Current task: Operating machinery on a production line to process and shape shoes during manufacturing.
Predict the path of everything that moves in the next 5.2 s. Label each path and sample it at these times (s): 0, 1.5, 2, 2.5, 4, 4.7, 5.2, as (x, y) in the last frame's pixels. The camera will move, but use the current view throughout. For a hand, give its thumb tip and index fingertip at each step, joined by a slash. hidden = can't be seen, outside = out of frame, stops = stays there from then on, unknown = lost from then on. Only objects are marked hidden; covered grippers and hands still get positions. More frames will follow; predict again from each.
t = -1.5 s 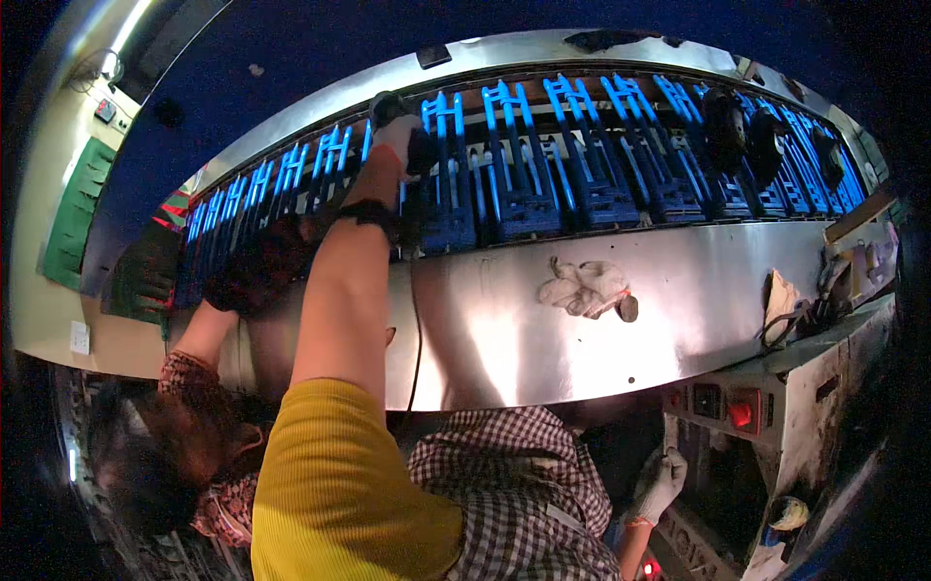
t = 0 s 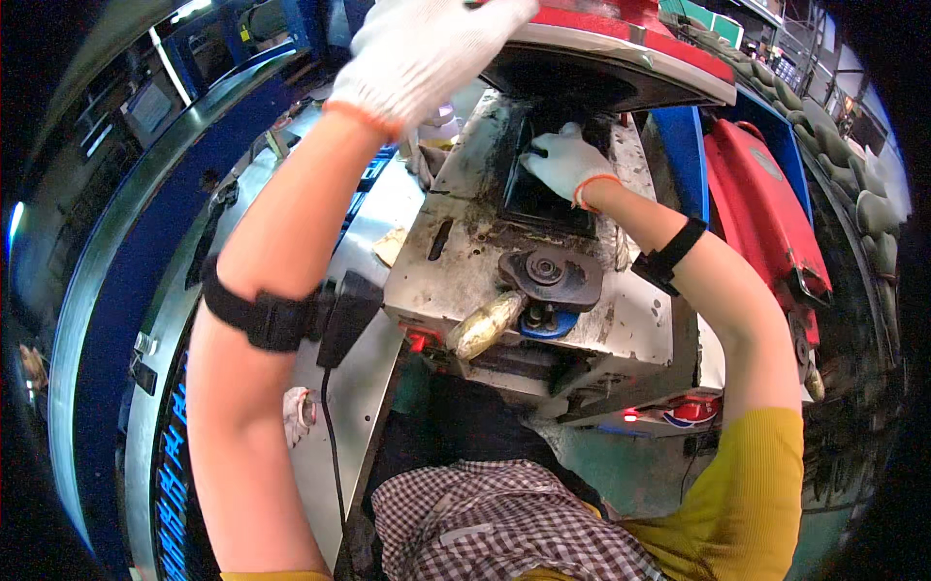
black leather shoe: hidden hidden hidden hidden (738, 293) (250, 329) (250, 271)
red press lid with black handle: (604, 51) (568, 160) (565, 152) (544, 158) (553, 156) stops
press latch with tape-wrapped handle: (490, 322) (541, 342) (583, 330) stops
left hand: outside (588, 197)/(579, 175) (597, 194)/(568, 180) (645, 215)/(632, 159) (691, 359)/(669, 290) (275, 304)/(285, 310) (266, 263)/(261, 272)
right hand: (530, 152)/(543, 146) (573, 312)/(534, 311) unknown

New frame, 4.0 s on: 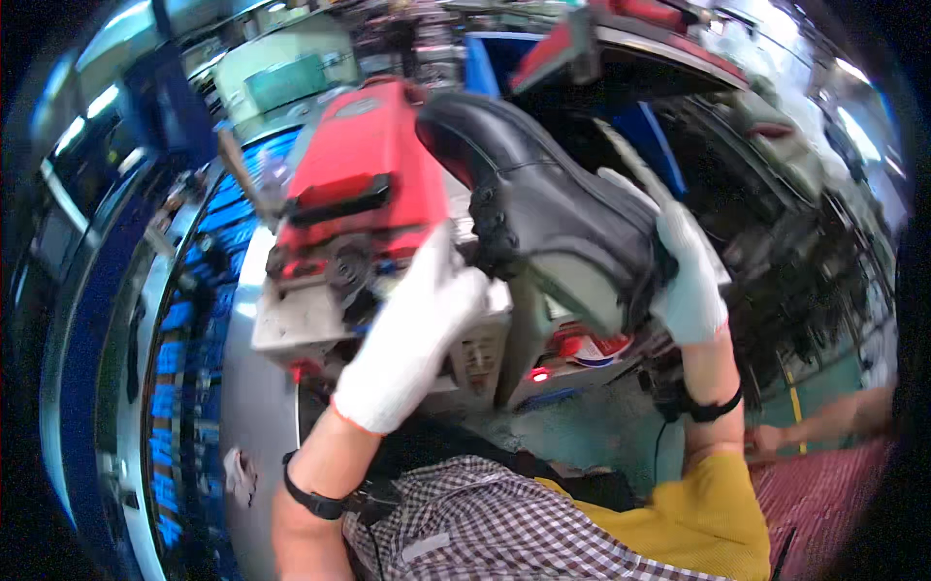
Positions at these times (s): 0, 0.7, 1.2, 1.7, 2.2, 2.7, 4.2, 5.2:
black leather shoe: (550, 211) (195, 382) (181, 348) (182, 334) stops
black leather shoe: hidden (180, 545) (180, 545) (177, 536) (182, 555) (211, 431) hidden hidden
red press lid with black handle: (633, 51) (633, 51) (633, 51) (633, 51) (633, 51) (633, 51) (672, 66) (602, 144)
left hand: (498, 290)/(466, 238) (193, 375)/(202, 378) (182, 346)/(183, 357) (146, 523)/(147, 526) (166, 547)/(166, 546) (203, 496)/(215, 431) (625, 22)/(614, 26) (606, 220)/(590, 197)
right hand: (677, 197)/(603, 171) (355, 413)/(352, 388) (383, 393)/(381, 385) (412, 384)/(407, 377) (381, 407)/(380, 401) (317, 469)/(283, 403) (689, 240)/(666, 197) unknown

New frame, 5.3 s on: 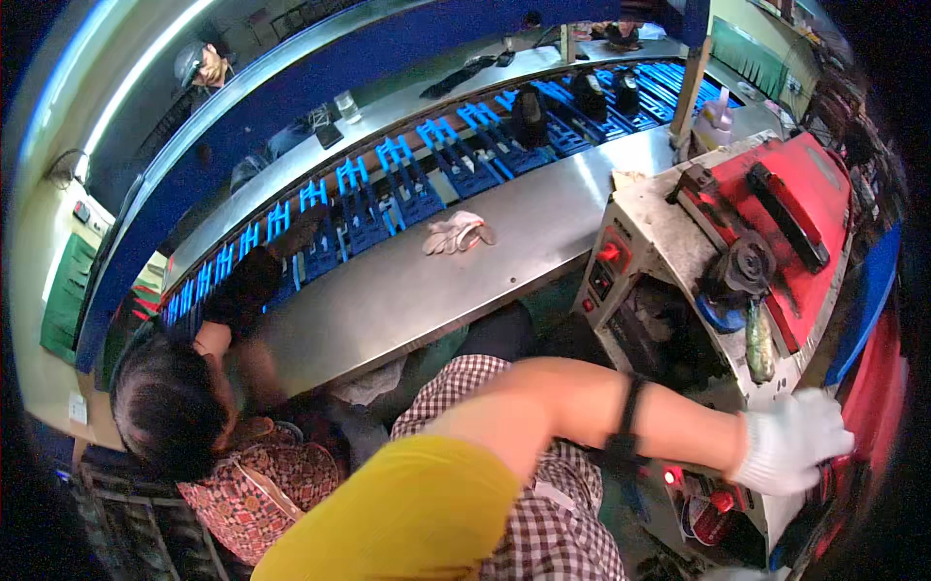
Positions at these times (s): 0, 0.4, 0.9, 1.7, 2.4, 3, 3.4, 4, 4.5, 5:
dirty white work glove: (457, 232) (457, 232) (461, 239) (468, 260) (472, 263) hidden hidden hidden hidden hidden
left hand: (807, 475)/(824, 449) (456, 229)/(458, 204) (448, 239)/(458, 222) (443, 257)/(446, 245) (441, 251)/(471, 246) (406, 169)/(411, 169) (427, 173)/(421, 174) (439, 193)/(440, 192) (444, 191)/(445, 194) (511, 162)/(511, 164)
right hand: (783, 567)/(785, 564) (643, 399)/(642, 389) (522, 258)/(518, 246) (467, 263)/(473, 255) (490, 265)/(469, 259) (537, 249)/(537, 244) (528, 263)/(527, 249) (522, 271)/(522, 254) (528, 272)/(527, 251) (513, 270)/(512, 251)

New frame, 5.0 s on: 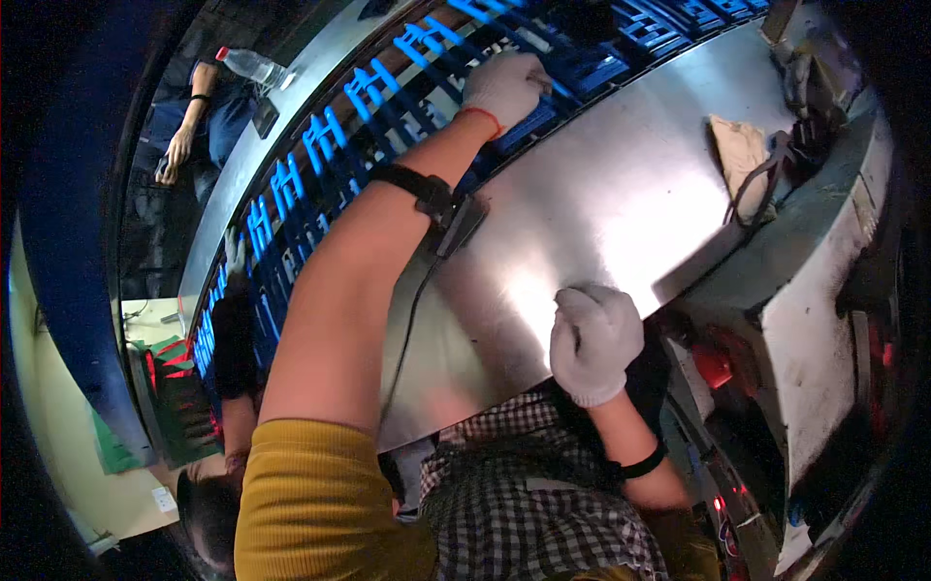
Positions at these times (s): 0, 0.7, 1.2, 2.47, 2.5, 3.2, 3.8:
left hand: (535, 84)/(536, 85) (535, 119)/(536, 118) (555, 94)/(559, 91) (618, 69)/(619, 68) (616, 68)/(618, 67) (627, 46)/(629, 45) (582, 73)/(588, 73)
right hand: (563, 314)/(561, 295) (565, 324)/(559, 308) (551, 320)/(551, 302) (543, 336)/(545, 317) (542, 337)/(544, 318) (532, 337)/(534, 318) (535, 340)/(541, 324)

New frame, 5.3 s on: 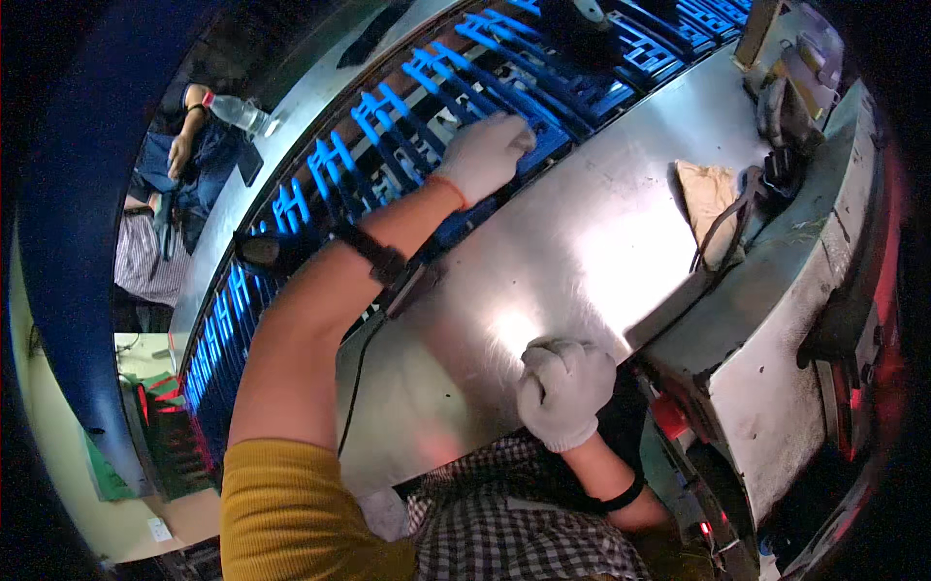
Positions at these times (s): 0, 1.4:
left hand: (528, 140)/(524, 136) (474, 88)/(468, 90)
right hand: (531, 369)/(529, 355) (561, 353)/(556, 342)

